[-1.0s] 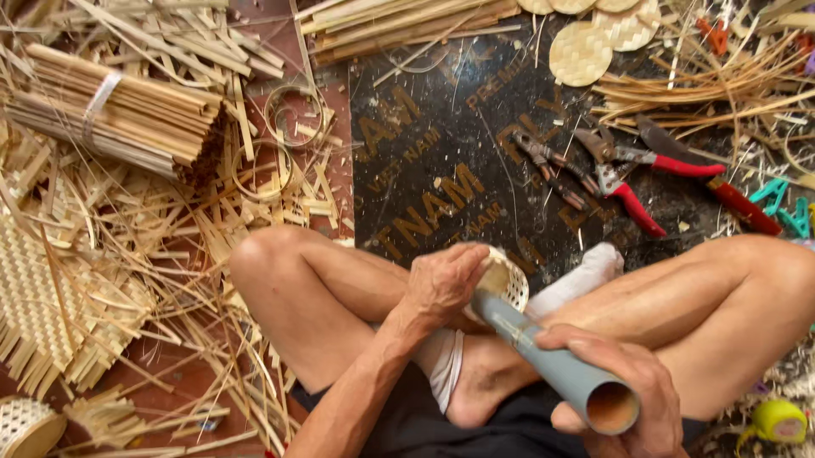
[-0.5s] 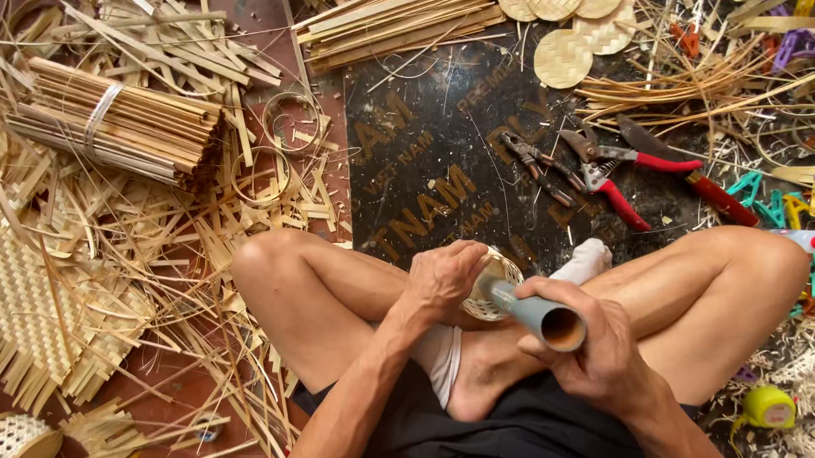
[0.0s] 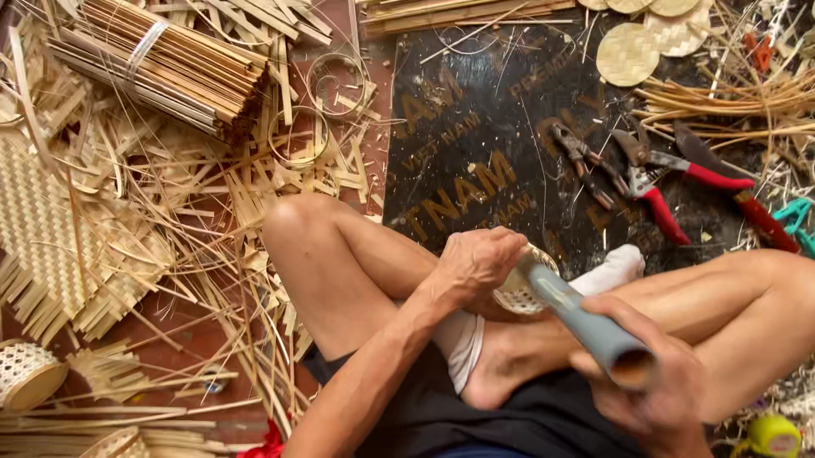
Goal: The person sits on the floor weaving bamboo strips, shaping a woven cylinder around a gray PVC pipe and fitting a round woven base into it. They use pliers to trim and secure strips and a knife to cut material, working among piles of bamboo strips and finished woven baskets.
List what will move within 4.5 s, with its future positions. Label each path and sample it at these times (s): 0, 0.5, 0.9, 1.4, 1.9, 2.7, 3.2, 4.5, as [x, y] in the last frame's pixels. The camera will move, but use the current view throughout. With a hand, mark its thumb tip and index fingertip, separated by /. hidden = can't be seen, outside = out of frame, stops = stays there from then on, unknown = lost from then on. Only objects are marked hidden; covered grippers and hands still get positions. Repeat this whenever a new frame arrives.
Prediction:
gray PVC pipe: [583, 321] [577, 318] [573, 317] [569, 321] [567, 324] [581, 180] [465, 165] [465, 169]
small woven bamboo basket: [523, 282] [526, 284] [525, 281] [525, 277] [525, 277] [523, 268] [508, 241] [497, 244]
left hand: [524, 251]/[521, 245] [529, 254]/[524, 249] [522, 244]/[523, 245] [518, 243]/[521, 240] [521, 251]/[524, 244] [499, 231]/[492, 232] [487, 221]/[479, 220] [465, 254]/[450, 229]
right hand: [572, 354]/[600, 307] [559, 346]/[602, 307] [560, 347]/[600, 303] [558, 358]/[604, 319] [564, 350]/[601, 309] [682, 194]/[685, 181] [538, 207]/[533, 196] [539, 241]/[540, 233]

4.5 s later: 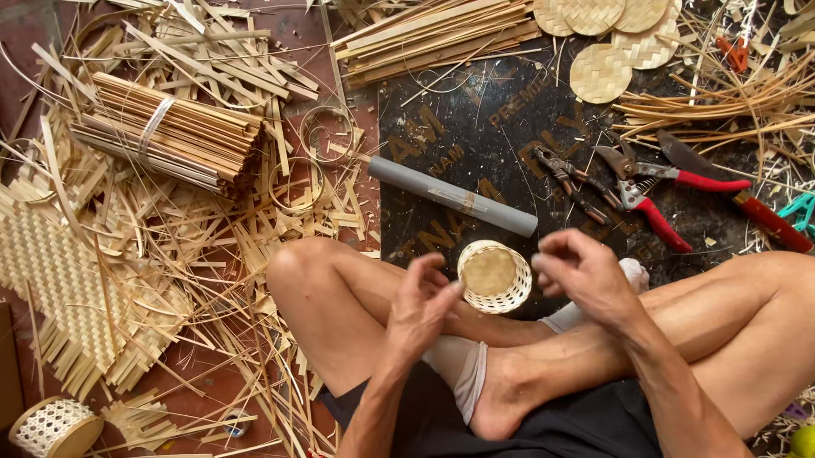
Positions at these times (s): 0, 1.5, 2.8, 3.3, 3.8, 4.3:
gray PVC pipe: [452, 196] [454, 187] [426, 245] [403, 255] [511, 339] [493, 269]
flat bamboo strip: hidden hidden [557, 159] [562, 224] [558, 319] [512, 297]
left hand: [460, 279]/[445, 255] [457, 198]/[470, 169] [401, 213]/[429, 219] [369, 241]/[411, 241] [470, 335]/[525, 345] [485, 275]/[492, 238]
right hand: [534, 260]/[535, 251] [448, 8]/[462, 16] [585, 150]/[557, 137] [616, 218]/[581, 214] [636, 216]/[607, 189] [539, 376]/[536, 341]

